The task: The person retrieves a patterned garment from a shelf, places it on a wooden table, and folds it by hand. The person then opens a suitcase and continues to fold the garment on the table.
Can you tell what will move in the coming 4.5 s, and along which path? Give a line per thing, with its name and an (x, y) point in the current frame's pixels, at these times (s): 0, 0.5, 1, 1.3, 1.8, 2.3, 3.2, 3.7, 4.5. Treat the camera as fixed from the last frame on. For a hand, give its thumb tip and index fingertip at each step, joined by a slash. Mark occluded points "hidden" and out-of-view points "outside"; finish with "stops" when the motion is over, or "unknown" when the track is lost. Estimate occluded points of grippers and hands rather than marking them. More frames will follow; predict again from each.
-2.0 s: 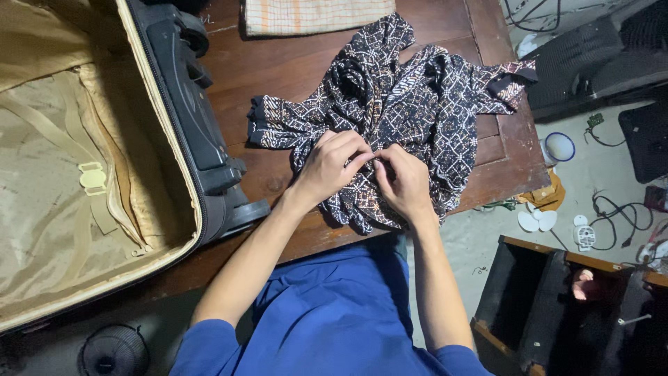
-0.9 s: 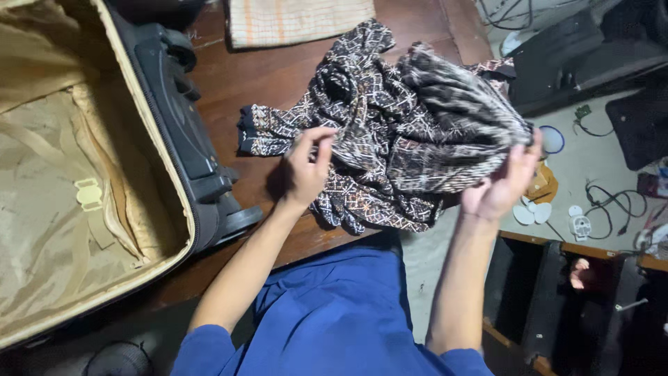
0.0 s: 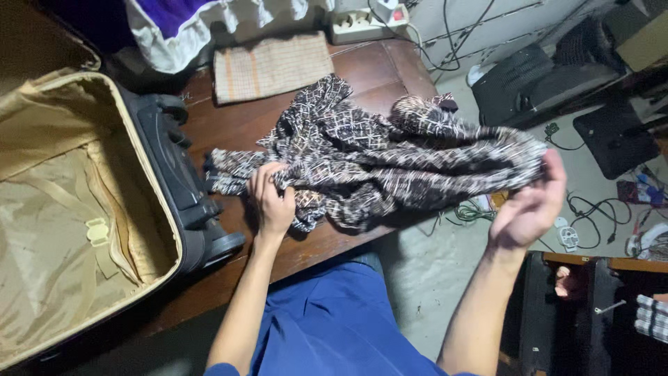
black and white patterned shirt: (360, 162) (350, 160) (363, 183) (369, 141) (337, 153) (340, 150) (331, 158) (273, 185) (273, 185)
blue-grey suitcase with tan lining: (94, 214) (94, 214) (94, 214) (94, 214) (94, 214) (94, 214) (94, 214) (94, 214) (2, 272)
left hand: (287, 184)/(285, 166) (336, 206)/(332, 193) (307, 195)/(309, 185) (276, 140)/(273, 109) (306, 216)/(317, 198) (302, 184)/(306, 183) (362, 206)/(359, 202) (257, 248)/(255, 244) (137, 289)/(106, 304)
right hand: (542, 182)/(541, 152) (398, 205)/(403, 184) (492, 213)/(492, 198) (485, 164)/(468, 135) (453, 154)/(439, 162) (459, 169)/(473, 151) (424, 192)/(435, 182) (318, 213)/(326, 176) (220, 236)/(214, 202)

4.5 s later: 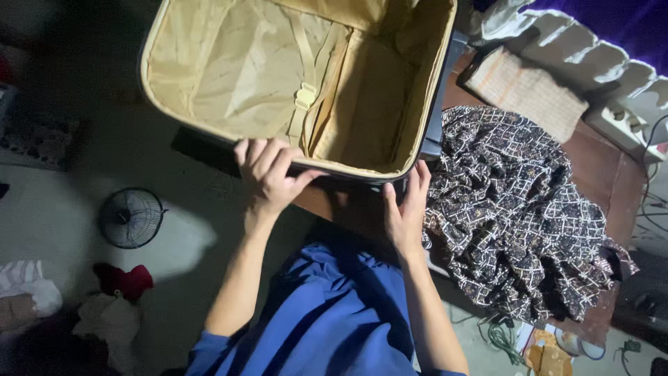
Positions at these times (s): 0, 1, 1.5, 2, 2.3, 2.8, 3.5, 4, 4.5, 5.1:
black and white patterned shirt: (511, 209) (511, 209) (511, 209) (511, 209) (511, 209) (536, 193) (523, 199) (523, 199) (523, 199) (497, 210)
blue-grey suitcase with tan lining: (297, 78) (320, 88) (329, 78) (329, 81) (332, 91) (312, 91) (322, 77) (314, 83) (270, 74) (270, 74)
left hand: (327, 169)/(297, 157) (297, 175)/(274, 167) (346, 187)/(337, 179) (309, 217)/(273, 206) (346, 227)/(306, 231) (350, 215)/(317, 229) (354, 200)/(343, 189) (355, 185)/(345, 196) (439, 229)/(452, 213) (491, 212)/(492, 209)
right hand: (387, 185)/(407, 159) (378, 175)/(424, 159) (429, 144)/(460, 103) (381, 160)/(430, 118) (421, 157)/(448, 108) (476, 184)/(499, 170) (400, 175)/(423, 128) (401, 167)/(413, 118) (497, 239)/(532, 215) (535, 270)/(543, 269)

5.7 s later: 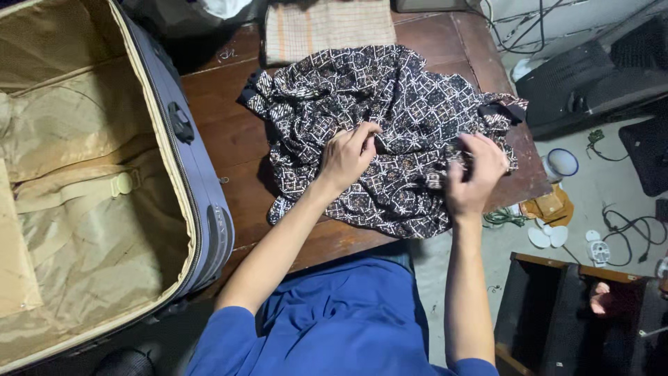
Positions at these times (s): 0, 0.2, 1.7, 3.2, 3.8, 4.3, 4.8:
black and white patterned shirt: (376, 131) (378, 125) (364, 118) (367, 118) (385, 127) (386, 132) (379, 135)
left hand: (373, 139)/(379, 131) (380, 153)/(382, 142) (333, 119)/(338, 116) (357, 152)/(371, 132) (324, 118)/(337, 115) (364, 164)/(377, 142) (336, 129)/(339, 129)
right hand: (454, 157)/(466, 138) (432, 157)/(443, 149) (420, 156)/(448, 121) (374, 181)/(388, 160) (525, 172)/(517, 155) (521, 193)/(522, 138) (548, 204)/(509, 167)

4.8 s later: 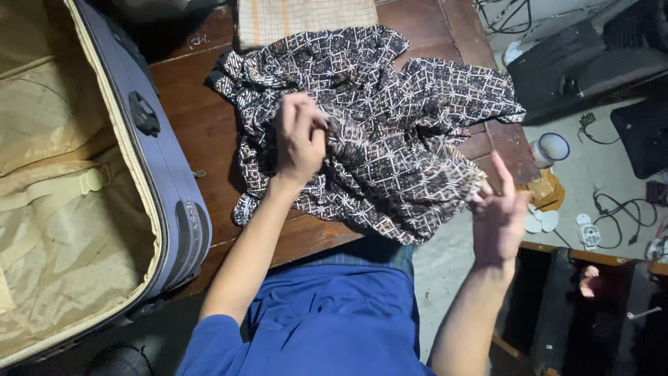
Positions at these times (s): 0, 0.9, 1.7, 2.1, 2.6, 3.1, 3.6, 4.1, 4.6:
left hand: (317, 121)/(320, 121) (352, 136)/(357, 132) (369, 155)/(363, 155) (346, 124)/(348, 132) (323, 114)/(326, 114) (338, 128)/(341, 135) (340, 120)/(339, 128) (376, 153)/(365, 154) (330, 112)/(330, 122)
right hand: (535, 190)/(496, 154) (468, 151)/(472, 132) (408, 166)/(407, 157) (436, 167)/(426, 161) (413, 162)/(403, 139) (474, 164)/(468, 154) (400, 176)/(415, 142) (450, 152)/(435, 151) (403, 169)/(403, 164)

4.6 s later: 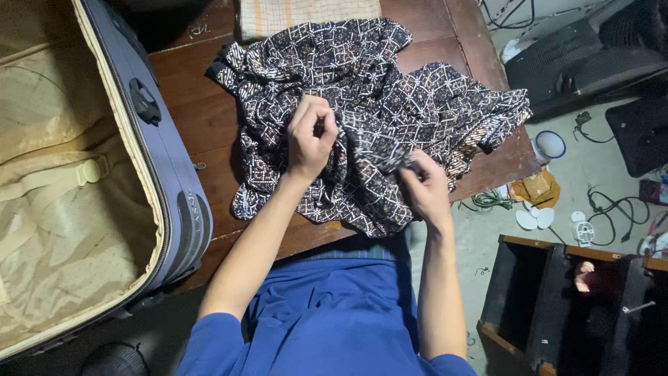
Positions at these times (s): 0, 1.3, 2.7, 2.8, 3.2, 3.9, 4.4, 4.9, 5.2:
left hand: (331, 109)/(330, 119) (340, 131)/(348, 136) (356, 146)/(351, 145) (354, 148)/(347, 147) (384, 173)/(379, 166) (353, 131)/(349, 144) (371, 144)/(372, 141) (367, 151)/(370, 148) (315, 104)/(325, 94)
right hand: (403, 167)/(403, 162) (458, 162)/(457, 164) (392, 194)/(396, 171) (403, 174)/(405, 163) (441, 167)/(448, 159) (394, 199)/(398, 195) (400, 194)/(400, 174) (524, 155)/(524, 156) (494, 164)/(493, 166)

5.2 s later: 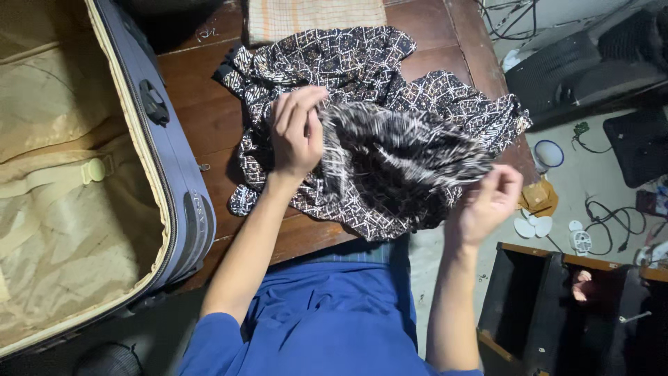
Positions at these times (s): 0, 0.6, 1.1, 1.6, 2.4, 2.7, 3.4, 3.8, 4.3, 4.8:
left hand: (317, 110)/(327, 100) (362, 146)/(359, 151) (378, 172)/(370, 165) (377, 166)/(373, 172) (372, 150)/(374, 144) (380, 168)/(382, 148) (383, 172)/(377, 170) (381, 178)/(385, 174) (349, 147)/(368, 139) (355, 169)/(370, 148)
right hand: (493, 170)/(492, 171) (465, 178)/(466, 170) (404, 194)/(403, 177) (414, 204)/(408, 195) (519, 184)/(519, 184) (455, 186)/(469, 176) (399, 210)/(394, 191) (390, 197)/(405, 179) (486, 161)/(488, 148) (412, 166)/(411, 182)

